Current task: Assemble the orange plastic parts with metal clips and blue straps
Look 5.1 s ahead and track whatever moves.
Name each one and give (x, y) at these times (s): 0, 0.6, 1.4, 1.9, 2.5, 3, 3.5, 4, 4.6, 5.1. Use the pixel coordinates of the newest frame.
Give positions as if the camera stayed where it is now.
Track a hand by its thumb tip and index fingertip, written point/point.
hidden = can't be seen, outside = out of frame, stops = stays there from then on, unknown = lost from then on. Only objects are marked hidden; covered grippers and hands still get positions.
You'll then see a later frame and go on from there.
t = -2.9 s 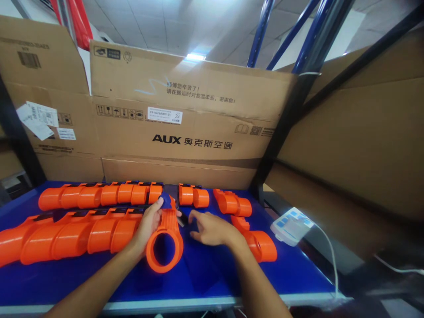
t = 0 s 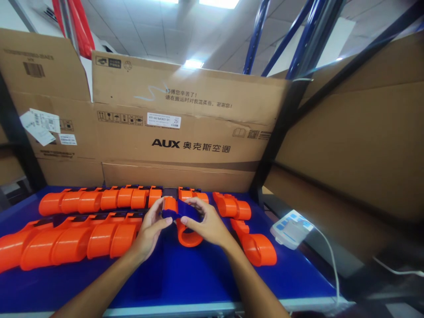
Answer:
orange plastic tape dispenser: (182, 223) (171, 212) (168, 211) (173, 236) (170, 225) (212, 184) (213, 192) (211, 198) stops
left hand: (171, 215)/(167, 197) (175, 214)/(167, 200) (170, 214)/(166, 197) (163, 204)/(165, 201) (152, 198)/(156, 202) (152, 198)/(161, 200) (155, 198)/(164, 201) (158, 200)/(166, 203) (164, 204)/(167, 203) (165, 204)/(167, 204)
right hand: (181, 218)/(184, 201) (178, 226)/(182, 203) (178, 226)/(183, 200) (190, 208)/(177, 209) (180, 237)/(168, 223) (213, 197)/(220, 176) (217, 201)/(217, 182) (213, 208)/(211, 188) (226, 216)/(221, 196) (229, 212)/(224, 193)

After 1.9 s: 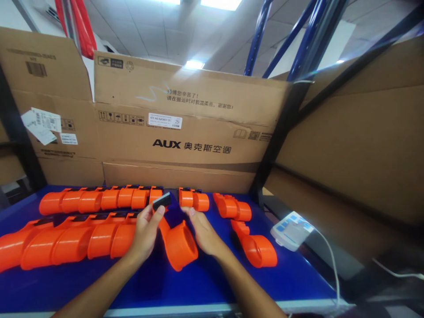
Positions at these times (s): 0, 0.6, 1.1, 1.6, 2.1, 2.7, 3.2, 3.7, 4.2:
orange plastic tape dispenser: (175, 237) (171, 226) (214, 186) (214, 193) (212, 199) stops
orange plastic tape dispenser: (226, 206) (226, 206) hidden hidden hidden (226, 204) (225, 198) (193, 192) (164, 219)
left hand: (163, 205)/(165, 201) (152, 198)/(156, 203) (152, 198)/(161, 200) (155, 199)/(164, 201) (158, 201)/(166, 203) (164, 204)/(167, 204) (165, 204)/(168, 204) (168, 207)/(169, 200) (160, 203)/(164, 203)
right hand: (191, 209)/(177, 210) (180, 237)/(169, 223) (214, 198)/(221, 177) (217, 201)/(218, 182) (213, 208)/(211, 189) (226, 217)/(221, 197) (229, 213)/(224, 194) (197, 211)/(199, 185) (182, 235)/(176, 204)

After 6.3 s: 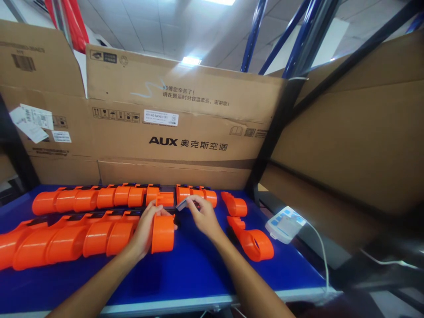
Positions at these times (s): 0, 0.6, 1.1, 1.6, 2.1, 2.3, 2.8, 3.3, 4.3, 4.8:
orange plastic tape dispenser: (162, 225) (163, 233) (164, 234) (163, 233) (164, 234) (163, 234) (162, 234) (162, 235) (163, 234) (168, 237)
thin metal blade: (183, 204) (186, 196) (187, 196) (184, 199) (186, 198) (185, 198) (185, 199) (180, 200) (168, 196) (170, 199)
black metal clip: hidden hidden hidden hidden hidden hidden hidden hidden (180, 222) (190, 194)
left hand: (163, 204)/(165, 211) (162, 202)/(173, 222) (161, 201)/(175, 223) (160, 199)/(173, 220) (161, 200)/(173, 221) (160, 200)/(173, 221) (161, 200)/(172, 222) (161, 201)/(173, 223) (161, 198)/(172, 215) (171, 208)/(170, 206)
right hand: (188, 199)/(183, 205) (191, 195)/(191, 195) (192, 195)/(192, 196) (190, 196)/(190, 199) (192, 195)/(192, 198) (192, 196)/(192, 197) (191, 197)/(191, 199) (188, 200)/(187, 203) (178, 221)/(182, 221) (192, 201)/(193, 192)

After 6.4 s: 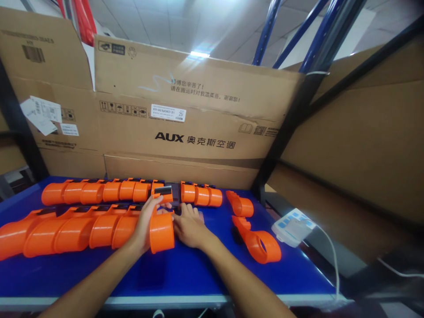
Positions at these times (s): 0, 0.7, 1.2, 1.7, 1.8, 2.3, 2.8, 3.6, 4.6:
orange plastic tape dispenser: (162, 224) (163, 225) (170, 235) (170, 236) (170, 236) (171, 237) (171, 238) (172, 247) (164, 238)
blue plastic side plate: hidden (188, 216) (190, 208) (191, 204) (186, 206) (185, 210) (185, 211) (183, 210) (158, 198)
black metal clip: (163, 191) (165, 191) (172, 198) (173, 199) (172, 199) (173, 199) (174, 200) hidden hidden
left hand: (164, 196)/(164, 200) (167, 197)/(165, 200) (175, 203)/(173, 200) (176, 204)/(174, 201) (175, 204)/(173, 200) (177, 205)/(174, 200) (178, 207)/(176, 199) (188, 219)/(188, 201) (158, 192)/(175, 196)
right hand: (173, 222)/(169, 215) (188, 213)/(189, 212) (193, 204)/(194, 202) (193, 198)/(197, 195) (189, 201)/(192, 199) (185, 208)/(188, 214) (182, 210)/(187, 216) (188, 203)/(187, 199) (173, 237)/(176, 242)

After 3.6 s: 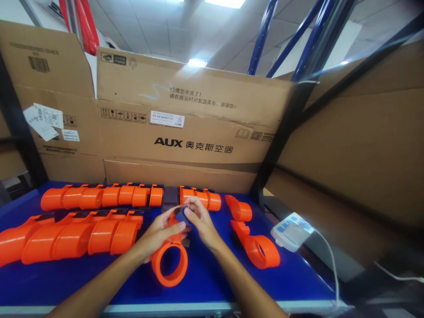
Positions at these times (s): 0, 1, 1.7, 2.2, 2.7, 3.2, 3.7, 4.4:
orange plastic tape dispenser: (170, 253) (162, 244) (164, 242) (165, 241) (168, 250) (185, 225) (182, 220) (169, 210)
blue plastic side plate: (182, 215) (157, 203) (158, 203) (159, 203) (165, 209) (167, 210) (166, 210) hidden
blue plastic side plate: hidden hidden (180, 231) (182, 202) (183, 205) (189, 206) (187, 208) (184, 217)
left hand: (186, 224)/(186, 205) (157, 197)/(173, 201) unknown
right hand: (187, 208)/(186, 204) (172, 242)/(174, 248) (170, 232)/(174, 240) (186, 207)/(185, 208) (186, 205)/(185, 202) (191, 212)/(188, 202) (188, 214)/(186, 198) (181, 226)/(184, 200)

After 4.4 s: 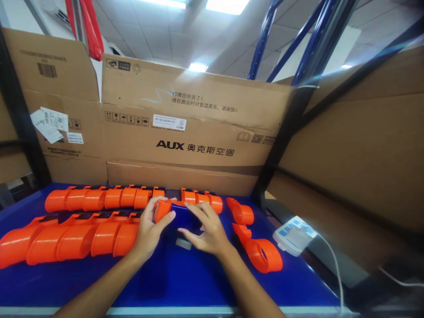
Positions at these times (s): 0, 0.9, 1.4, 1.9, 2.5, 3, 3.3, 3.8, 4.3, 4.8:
orange plastic tape dispenser: (171, 212) (178, 231) (177, 222) (225, 185) (225, 199) (227, 203) stops
orange plastic tape dispenser: (242, 213) (242, 213) (242, 213) (242, 213) (242, 213) (242, 213) (242, 213) (244, 207) (248, 189) (180, 209)
left hand: (175, 211)/(166, 199) (166, 204)/(165, 200) (160, 199)/(159, 206) (163, 201)/(166, 202) (167, 206)/(169, 204) (168, 206)/(171, 205) (170, 206)/(171, 206) (170, 208)/(171, 207) (171, 208)/(172, 207) (166, 203)/(168, 199)
right hand: (182, 229)/(185, 202) (198, 206)/(184, 206) (183, 235)/(178, 213) (225, 198)/(237, 179) (235, 211)/(232, 190) (233, 212)/(231, 193) (231, 214)/(228, 193) (238, 211)/(242, 195) (240, 192)/(247, 182) (183, 223)/(183, 204)

